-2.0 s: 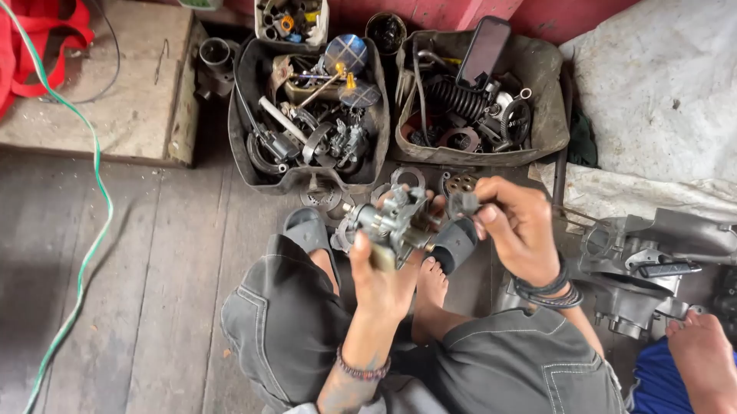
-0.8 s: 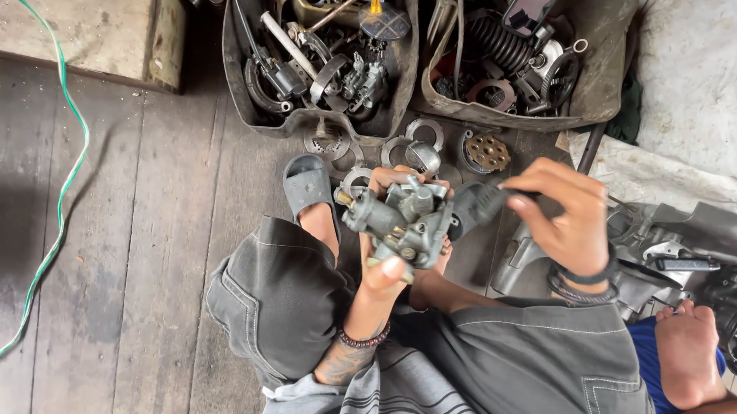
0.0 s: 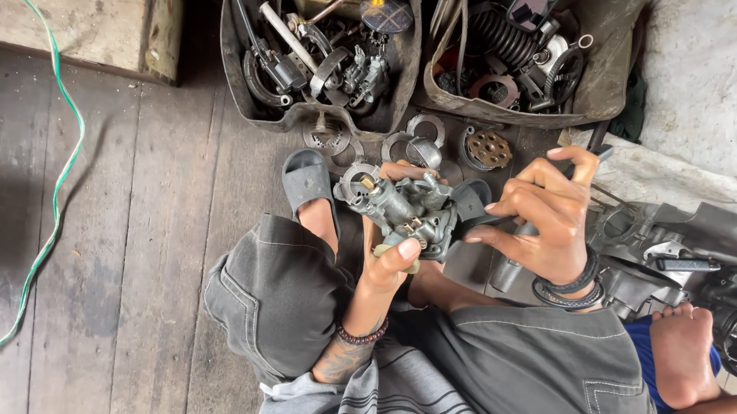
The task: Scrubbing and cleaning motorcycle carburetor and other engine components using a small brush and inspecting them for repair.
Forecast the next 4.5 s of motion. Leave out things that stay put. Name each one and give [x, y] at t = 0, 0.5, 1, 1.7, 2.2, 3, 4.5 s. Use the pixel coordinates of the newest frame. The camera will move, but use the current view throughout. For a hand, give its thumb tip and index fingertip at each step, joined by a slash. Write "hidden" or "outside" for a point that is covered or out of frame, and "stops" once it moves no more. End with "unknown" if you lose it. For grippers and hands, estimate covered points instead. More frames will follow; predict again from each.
gray carburetor with yellowish cap: [408, 214] [416, 215] [399, 211] [408, 217] [407, 216] [406, 199] [417, 185]
small dark cleaning brush: [512, 210] [514, 223] [518, 237] [486, 234] [490, 242] [475, 217] [505, 192]
left hand: [412, 248]/[423, 176] [413, 242]/[437, 178] [389, 234]/[412, 169] [408, 246]/[418, 176] [400, 239]/[410, 175] [396, 208]/[422, 163] [375, 177]/[423, 148]
right hand: [457, 237]/[495, 216] [460, 233]/[500, 216] [503, 248]/[520, 226] [479, 233]/[494, 227] [486, 244]/[499, 232] [479, 210]/[495, 207] [510, 195]/[513, 186]

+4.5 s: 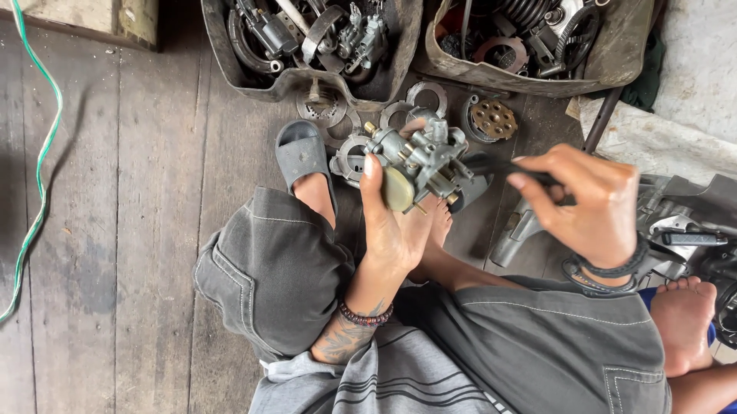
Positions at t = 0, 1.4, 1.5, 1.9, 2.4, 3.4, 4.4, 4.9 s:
gray carburetor with yellowish cap: [417, 166] [470, 199] [467, 203] [478, 215] [477, 214] [485, 231] [477, 233] [481, 257]
small dark cleaning brush: [512, 170] [596, 161] outside [676, 170] outside [576, 213] [563, 217] [536, 235]
left hand: [370, 157]/[423, 123] [476, 245]/[477, 136] [475, 256]/[477, 139] [488, 265]/[471, 128] [510, 298]/[486, 141] [516, 307]/[518, 168] [507, 299]/[493, 166] [513, 332]/[510, 189]
right hand: [518, 173]/[521, 164] [597, 163]/[630, 152] [733, 184]/outside [603, 143]/[567, 115] [694, 103]/[647, 84] [642, 170]/[603, 121] [550, 184]/[540, 148] [595, 163]/[545, 122]

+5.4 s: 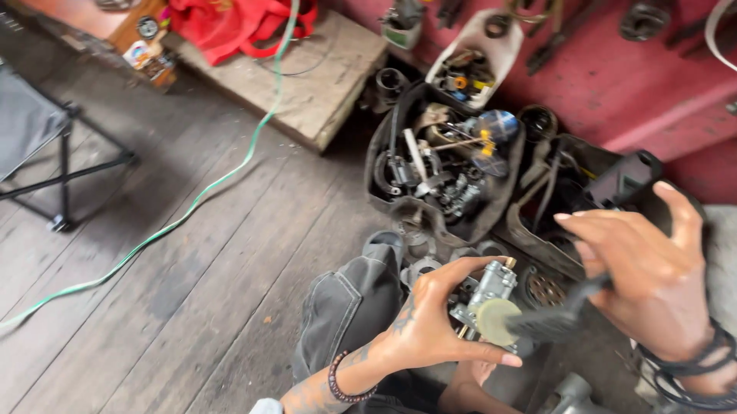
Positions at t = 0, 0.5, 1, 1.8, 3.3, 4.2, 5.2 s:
gray carburetor with yellowish cap: [491, 306] [472, 307] [484, 305] [533, 316] [466, 306] [505, 314] [526, 312]
small dark cleaning brush: [562, 313] [552, 285] [563, 298] [613, 338] [593, 309] [560, 318] [638, 361]
left hand: [512, 360]/[504, 263] [488, 361]/[483, 268] [502, 359]/[499, 266] [548, 375]/[557, 276] [480, 356]/[478, 260] [520, 369]/[524, 269] [545, 367]/[549, 269]
right hand: [590, 249]/[564, 217] [574, 228]/[567, 193] [580, 242]/[566, 203] [649, 282]/[639, 252] [577, 233]/[565, 209] [606, 249]/[594, 214] [617, 276]/[605, 249]

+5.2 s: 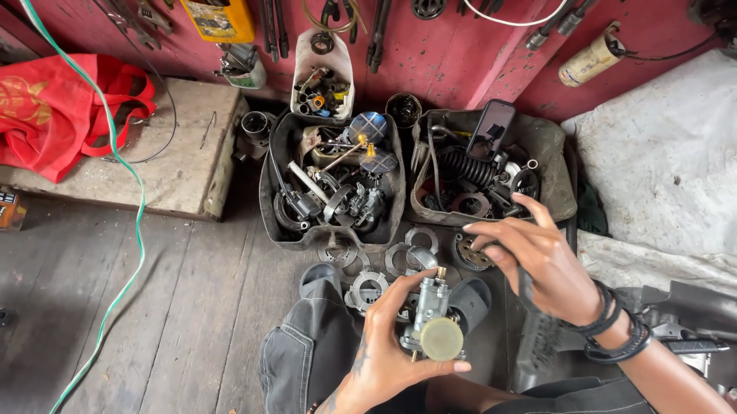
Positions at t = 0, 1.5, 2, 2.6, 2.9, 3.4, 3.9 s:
gray carburetor with yellowish cap: [434, 322] [415, 321] [417, 317] [453, 327] [445, 309] [450, 289] [409, 317]
small dark cleaning brush: [532, 316] [487, 295] [467, 303] [484, 265] [490, 259] [553, 370] [483, 317]
left hand: [468, 366]/[436, 273] [442, 366]/[439, 279] [439, 362]/[446, 280] [480, 355]/[437, 251] [473, 327]/[433, 266] [447, 357]/[446, 259] [389, 308]/[405, 263]
right hand: [489, 250]/[471, 231] [500, 281]/[498, 288] [476, 296]/[479, 288] [473, 314]/[456, 293] [475, 298]/[469, 284] [486, 301]/[491, 296] [509, 302]/[507, 309]

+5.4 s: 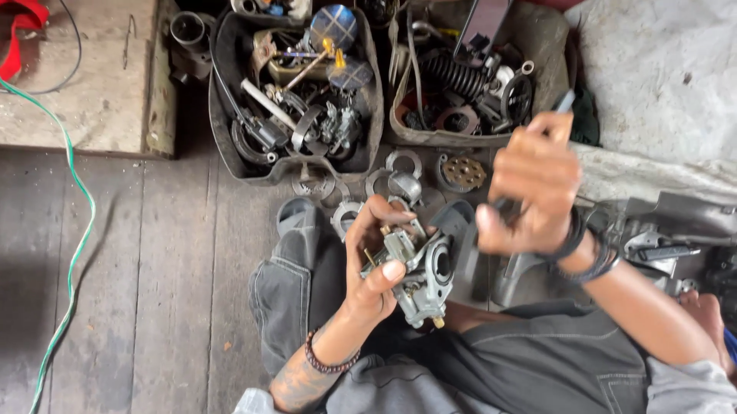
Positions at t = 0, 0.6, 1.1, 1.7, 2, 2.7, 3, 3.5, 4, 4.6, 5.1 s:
gray carburetor with yellowish cap: [415, 276] [419, 283] [415, 274] [419, 262] [411, 260] [356, 242] [365, 246] [361, 226] [384, 222] [461, 241] [456, 250]
small dark cleaning brush: [504, 210] [475, 283] [466, 276] [474, 264] [460, 270] [435, 237] [412, 256] [408, 237] [455, 237] [534, 264] [530, 203]
left hand: [396, 269]/[406, 224] [412, 281]/[419, 232] [402, 276]/[410, 228] [402, 255]/[413, 213] [385, 245]/[407, 211] [333, 209]/[388, 192] [328, 227]/[387, 200] [321, 199]/[367, 182] [346, 210]/[379, 179] [467, 257]/[438, 207] [460, 251]/[432, 221]
right hand: [469, 211]/[501, 207] [459, 277]/[489, 264] [450, 267]/[482, 260] [459, 252]/[492, 253] [443, 262]/[475, 253] [411, 247]/[454, 221] [407, 252]/[454, 231] [418, 242]/[428, 236] [460, 240]/[478, 235] [542, 279]/[537, 264] [525, 197]/[568, 194]

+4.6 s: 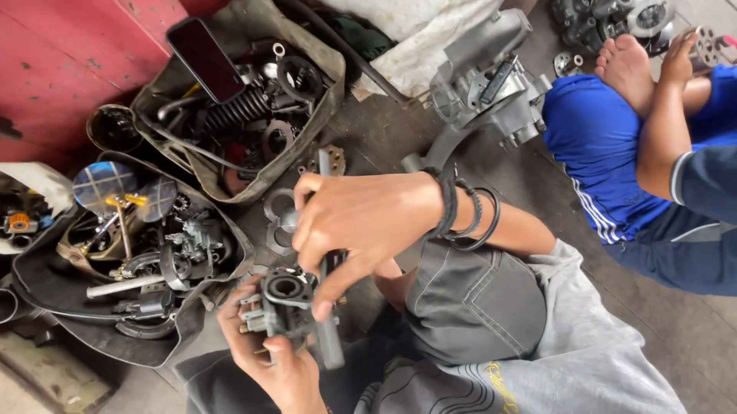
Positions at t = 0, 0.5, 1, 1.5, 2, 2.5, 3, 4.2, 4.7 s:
gray carburetor with yellowish cap: [283, 308] [284, 324] [262, 292] [285, 260] [278, 245] [279, 244] [281, 244] [277, 242] [287, 242]
small dark cleaning brush: [327, 293] [301, 223] [331, 202] [333, 230] [332, 229] [302, 224] [319, 203] [328, 204] [309, 191]
dome-shaped silver metal part: [286, 219] [286, 219] [286, 219] [286, 219] [286, 219] [286, 219] [286, 219] [286, 219] [297, 194]
left hand: [275, 345]/[254, 287] [260, 353]/[257, 306] [229, 296]/[247, 290] [296, 257]/[273, 254] [303, 254]/[281, 242] [300, 257]/[281, 245] [305, 256]/[280, 242] [295, 248]/[283, 242] [299, 260]/[288, 241]
right hand: [328, 319]/[343, 273] [293, 221]/[320, 184] [335, 214]/[352, 214] [337, 242]/[349, 242] [332, 236]/[344, 240] [314, 237]/[302, 215] [319, 218]/[320, 198] [329, 213]/[328, 200] [316, 207]/[313, 190]

